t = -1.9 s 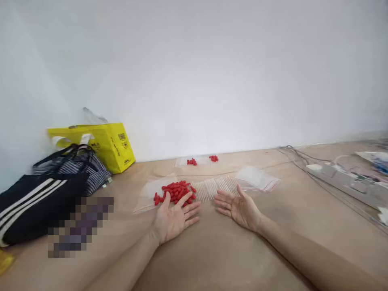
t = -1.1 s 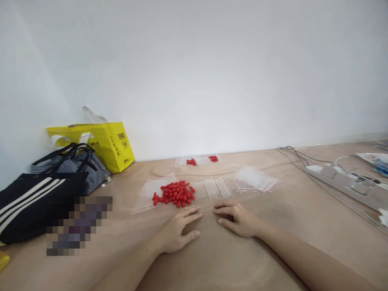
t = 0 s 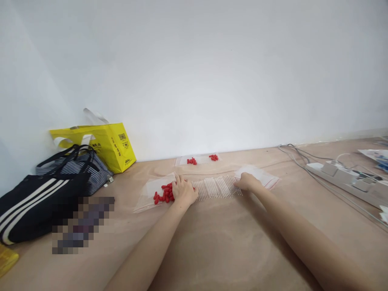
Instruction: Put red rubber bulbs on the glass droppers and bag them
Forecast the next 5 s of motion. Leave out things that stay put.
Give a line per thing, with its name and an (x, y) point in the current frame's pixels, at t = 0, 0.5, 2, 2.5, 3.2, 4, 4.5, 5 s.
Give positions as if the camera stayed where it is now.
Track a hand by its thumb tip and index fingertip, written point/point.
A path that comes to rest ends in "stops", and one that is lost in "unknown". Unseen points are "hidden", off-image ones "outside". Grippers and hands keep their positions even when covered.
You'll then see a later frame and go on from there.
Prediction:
red rubber bulb: hidden hidden (197, 207) (200, 210) (199, 211) (200, 210) (199, 214) (206, 189)
glass dropper: (238, 188) hidden (207, 205) (209, 210) (208, 210) (208, 210) (209, 214) (215, 193)
left hand: (198, 186)/(192, 186) (195, 185)/(194, 186) (200, 206)/(202, 208) (203, 211)/(205, 214) (203, 212)/(204, 216) (202, 211)/(202, 214) (205, 217)/(205, 218) (198, 210)/(195, 191)

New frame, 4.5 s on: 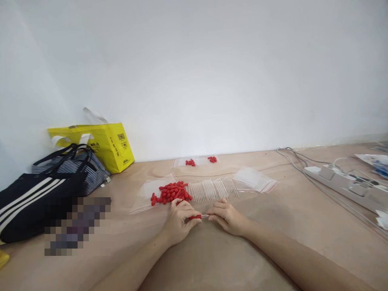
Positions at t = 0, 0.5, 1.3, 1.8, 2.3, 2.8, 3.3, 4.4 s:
red rubber bulb: (196, 217) (203, 190) (233, 180) stops
glass dropper: (206, 216) (213, 195) (236, 187) (237, 188) stops
glass dropper: hidden hidden hidden hidden (230, 190) (211, 203) (209, 203) (210, 211)
left hand: (202, 219)/(202, 220) (195, 212)/(192, 193) (184, 203)/(182, 196) (191, 198)/(192, 197) (194, 212)/(200, 211) (200, 217)/(201, 212) (196, 206)/(197, 203) (202, 211)/(203, 213)
right hand: (209, 217)/(205, 218) (221, 198)/(216, 196) (235, 187)/(237, 189) (235, 189)/(237, 193) (230, 189)/(230, 192) (219, 206)/(212, 206) (217, 207)/(214, 211) (217, 212)/(209, 213)

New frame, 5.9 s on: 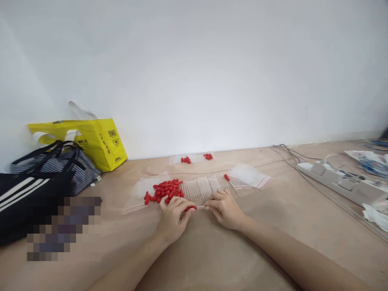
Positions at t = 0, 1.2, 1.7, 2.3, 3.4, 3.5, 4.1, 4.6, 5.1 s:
red rubber bulb: (190, 209) (229, 173) (226, 174) stops
glass dropper: (201, 208) (232, 182) (231, 183) hidden hidden hidden hidden hidden hidden
left hand: (192, 208)/(194, 207) (182, 203)/(184, 204) (182, 202)/(184, 203) (187, 194)/(181, 195) (194, 213)/(196, 213) (193, 210)/(194, 210) (195, 206)/(198, 205) (196, 208)/(198, 210) (199, 213)/(199, 215)
right hand: (208, 206)/(206, 209) (230, 181)/(230, 183) (229, 184)/(230, 187) (229, 185)/(231, 189) (212, 211)/(215, 209) (213, 209)/(215, 210) (212, 205)/(209, 207) (211, 208)/(207, 211) (213, 211)/(208, 214)

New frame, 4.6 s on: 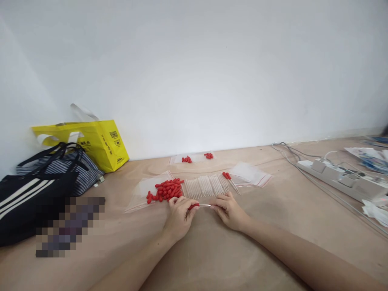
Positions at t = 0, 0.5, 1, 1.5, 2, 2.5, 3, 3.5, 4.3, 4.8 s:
red rubber bulb: (194, 206) (197, 210) (198, 212) (196, 209) (230, 172) stops
glass dropper: (207, 205) (206, 209) (206, 210) (205, 208) (235, 179) (233, 180) hidden hidden hidden hidden
red rubber bulb: hidden hidden hidden hidden hidden hidden (189, 194) (195, 211) (195, 203) (193, 206)
glass dropper: hidden hidden hidden hidden hidden hidden hidden (211, 195) (208, 201) (205, 205)
left hand: (198, 206)/(199, 208) (200, 211)/(201, 214) (201, 212)/(201, 216) (198, 209)/(201, 209) (184, 201)/(182, 192) (182, 196)/(182, 193) (186, 199)/(189, 196) (197, 215)/(199, 207) (194, 205)/(197, 203) (196, 205)/(198, 207)
right hand: (212, 206)/(209, 209) (214, 209)/(210, 212) (212, 210)/(208, 214) (209, 209)/(206, 209) (235, 179)/(235, 179) (229, 180)/(230, 183) (227, 181)/(228, 184) (221, 195)/(222, 197) (213, 201)/(213, 204) (210, 205)/(208, 211)

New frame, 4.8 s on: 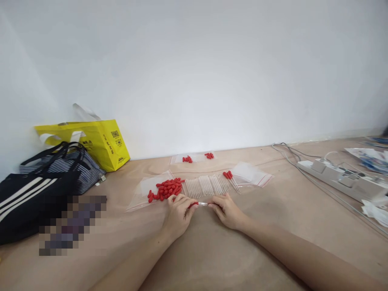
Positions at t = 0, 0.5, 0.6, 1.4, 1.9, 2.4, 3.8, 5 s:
red rubber bulb: (194, 205) (195, 208) (195, 209) (198, 211) (196, 209) (227, 172) hidden hidden
glass dropper: (206, 204) (206, 207) (206, 207) (206, 210) (206, 207) (232, 180) hidden hidden
glass dropper: hidden hidden hidden hidden hidden hidden (216, 196) (206, 200)
left hand: (197, 204)/(198, 206) (199, 208)/(199, 211) (199, 209)/(199, 212) (201, 212)/(202, 215) (198, 209)/(199, 209) (185, 200)/(185, 193) (195, 212)/(199, 212) (195, 204)/(197, 204)
right hand: (211, 205)/(209, 210) (214, 206)/(210, 210) (214, 207)/(211, 211) (210, 210)/(207, 212) (212, 208)/(208, 208) (232, 179)/(231, 177) (221, 196)/(223, 200) (211, 201)/(209, 204)

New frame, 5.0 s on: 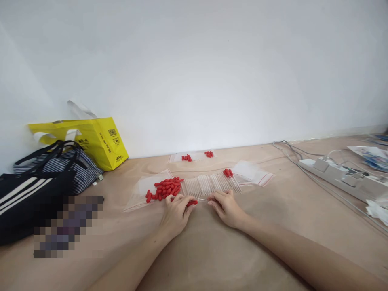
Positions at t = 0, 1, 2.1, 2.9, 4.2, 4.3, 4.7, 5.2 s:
red rubber bulb: (192, 203) (197, 211) (198, 193) (229, 171) hidden hidden hidden hidden
glass dropper: (205, 200) (206, 210) (209, 195) (234, 179) hidden hidden hidden hidden
red rubber bulb: hidden hidden hidden hidden (180, 198) (183, 204) (184, 207) (192, 202)
left hand: (194, 205)/(196, 204) (200, 211)/(201, 214) (195, 210)/(194, 196) (187, 203)/(188, 201) (179, 200)/(177, 204) (180, 205)/(179, 208) (186, 208)/(187, 208) (192, 203)/(195, 203)
right hand: (211, 201)/(208, 204) (211, 209)/(209, 214) (216, 196)/(216, 200) (232, 178)/(233, 179) (216, 207)/(215, 208) (216, 207)/(214, 206) (211, 204)/(212, 206) (215, 201)/(208, 200)

